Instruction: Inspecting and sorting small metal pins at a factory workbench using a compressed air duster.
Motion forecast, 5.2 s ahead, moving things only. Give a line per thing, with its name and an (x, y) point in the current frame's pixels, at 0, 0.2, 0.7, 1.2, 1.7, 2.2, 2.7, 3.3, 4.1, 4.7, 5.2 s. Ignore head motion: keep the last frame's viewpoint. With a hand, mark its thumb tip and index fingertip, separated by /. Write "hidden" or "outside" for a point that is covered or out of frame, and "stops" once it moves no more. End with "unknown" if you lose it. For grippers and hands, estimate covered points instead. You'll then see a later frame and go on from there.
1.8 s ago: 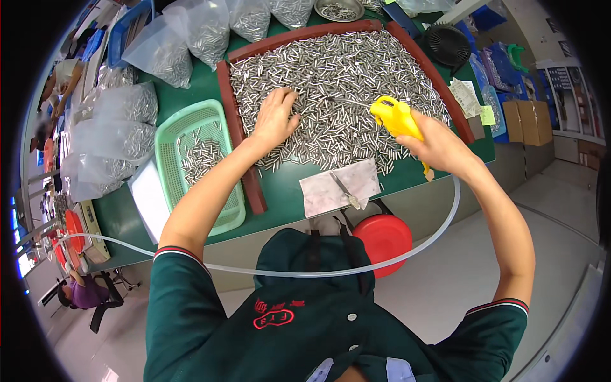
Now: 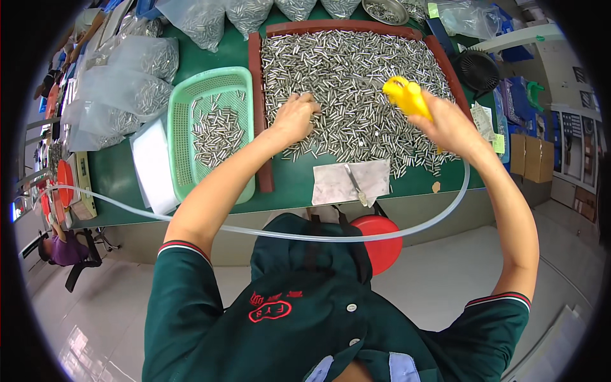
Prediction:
yellow air duster gun with hose: (407, 98) (413, 98) (411, 90) (409, 72) (427, 72) (429, 83) (420, 53) (399, 55) (393, 49) (392, 33) (385, 43)
left hand: (305, 123)/(313, 111) (313, 111)/(313, 94) (326, 91)/(335, 55) (329, 93)/(339, 83) (324, 78)/(325, 56) (350, 87)/(355, 59) (359, 95)/(365, 88) (323, 70)/(319, 47) (315, 63)/(295, 40) (327, 73)/(327, 67) (313, 61)/(288, 41)
right hand: (405, 122)/(411, 103) (410, 123)/(417, 105) (413, 109)/(421, 94) (412, 91)/(417, 76) (426, 94)/(429, 80) (432, 101)/(437, 88) (420, 75)/(425, 62) (402, 71)/(408, 58) (400, 66)/(404, 50) (396, 55)/(399, 40) (393, 60)/(396, 41)

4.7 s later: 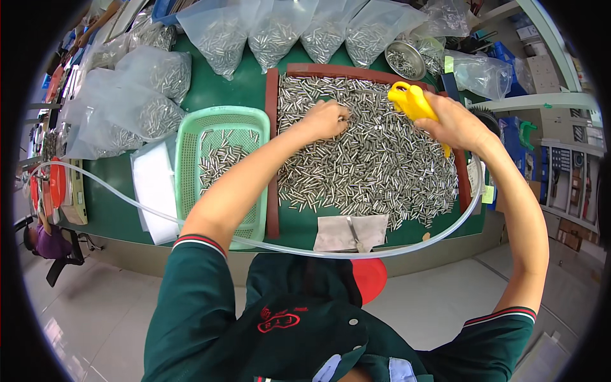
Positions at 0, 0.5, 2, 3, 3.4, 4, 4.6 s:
yellow air duster gun with hose: (412, 102) (404, 112) (398, 115) (425, 120) (432, 123) (434, 117) (429, 113)
left hand: (338, 123)/(338, 115) (324, 105)/(301, 80) (312, 117)/(298, 83) (329, 109)/(330, 101) (346, 116)/(336, 84) (362, 141)/(366, 130) (333, 127)/(308, 86)
right hand: (413, 128)/(417, 109) (409, 132)/(414, 110) (409, 134)/(414, 115) (431, 135)/(437, 117) (435, 145)/(441, 127) (438, 136)/(442, 119) (429, 135)/(433, 120)

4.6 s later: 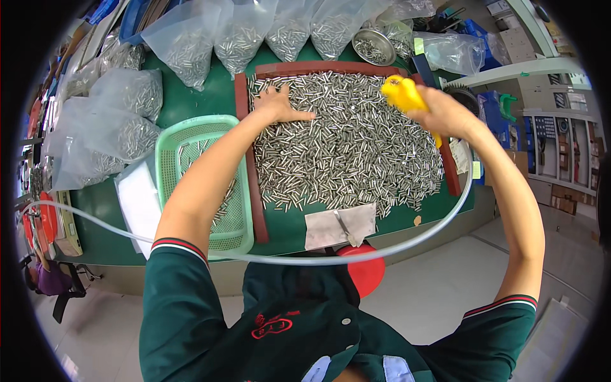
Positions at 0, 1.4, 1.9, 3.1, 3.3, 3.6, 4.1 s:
yellow air duster gun with hose: (404, 95) (383, 98) (383, 137) (404, 144) (387, 152) (386, 137) (376, 166)
left hand: (309, 123)/(281, 85) (320, 153)/(319, 121) (303, 178)/(283, 126) (309, 96)/(302, 91) (281, 126)/(281, 110) (280, 167)/(277, 144) (291, 203)/(290, 175)
right hand: (406, 117)/(408, 102) (386, 131)/(390, 109) (394, 158)/(394, 132) (408, 164)/(412, 141) (397, 166)/(403, 143) (387, 165)/(392, 140) (385, 182)/(388, 162)

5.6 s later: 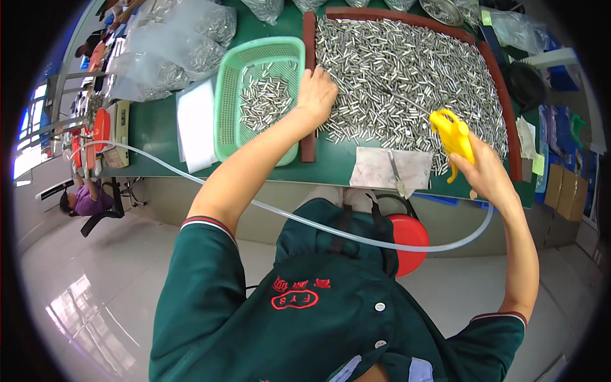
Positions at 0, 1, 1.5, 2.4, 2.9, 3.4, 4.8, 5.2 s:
yellow air duster gun with hose: (453, 135) (477, 153) (432, 109) (396, 85) (397, 103) (406, 121) (415, 106) (438, 118)
left hand: (320, 95)/(322, 94) (421, 12)/(421, 10) (319, 80)/(322, 75) (349, 136)/(332, 103) (338, 131)/(336, 105) (339, 134)/(337, 108) (341, 138)/(342, 116) (339, 136)/(342, 118)
right hand: (452, 158)/(454, 138) (472, 172)/(479, 157) (440, 130)/(440, 106) (407, 107)/(409, 84) (405, 129)/(408, 106) (423, 137)/(425, 112) (420, 140)/(424, 114) (442, 147)/(450, 123)

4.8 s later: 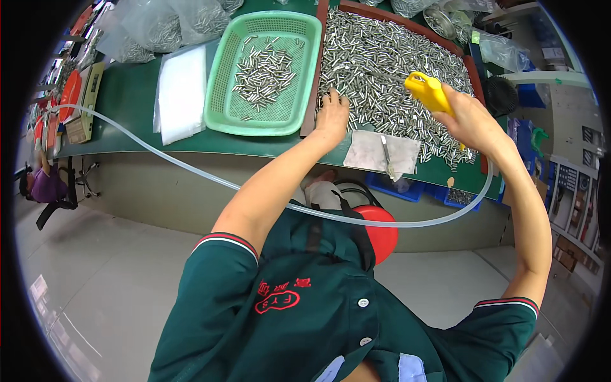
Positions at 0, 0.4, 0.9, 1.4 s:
yellow air duster gun with hose: (428, 93) (443, 105) (456, 123) (451, 137)
left hand: (333, 120)/(337, 100) (332, 119)/(338, 101) (332, 119)/(339, 99) (360, 129)/(362, 101)
right hand: (430, 120)/(433, 100) (445, 129)/(451, 111) (454, 147)/(460, 128) (457, 154)/(463, 138)

